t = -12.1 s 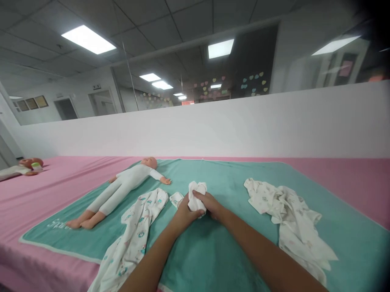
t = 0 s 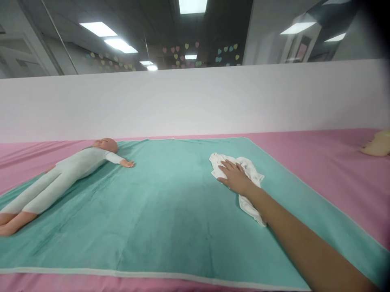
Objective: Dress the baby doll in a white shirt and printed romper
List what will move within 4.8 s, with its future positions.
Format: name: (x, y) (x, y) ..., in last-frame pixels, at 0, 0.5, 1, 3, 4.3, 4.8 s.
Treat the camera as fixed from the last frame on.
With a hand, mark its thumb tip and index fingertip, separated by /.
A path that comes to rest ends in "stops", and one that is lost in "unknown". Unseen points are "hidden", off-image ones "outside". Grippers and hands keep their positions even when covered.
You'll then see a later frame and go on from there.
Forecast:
white romper with olive print: (235, 172) (239, 166) (213, 177) (205, 182) (204, 216) (204, 219)
right hand: (219, 175)/(217, 163) (243, 155)/(244, 156) (228, 165)/(219, 164) (215, 175)/(214, 173) (216, 176)/(218, 182) (208, 200)/(201, 194)

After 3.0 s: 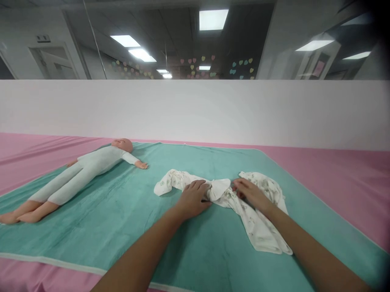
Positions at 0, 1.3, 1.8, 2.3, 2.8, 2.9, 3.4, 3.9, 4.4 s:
white romper with olive print: (221, 193) (220, 230) (221, 233) (217, 211) (213, 199) (213, 199) (212, 201) stops
left hand: (208, 199)/(210, 186) (177, 174)/(175, 179) (192, 189)/(189, 190) (170, 171)/(174, 164) (177, 176)/(181, 170) (177, 177)/(181, 169) (179, 179)/(178, 176) (174, 178)/(170, 175) (162, 172)/(165, 168)
right hand: (233, 187)/(230, 184) (234, 189)/(236, 195) (228, 214)/(218, 206) (242, 181)/(232, 190) (250, 178)/(249, 172) (251, 177)/(251, 171) (240, 180)/(237, 176) (225, 197)/(224, 201) (225, 198)/(225, 205)

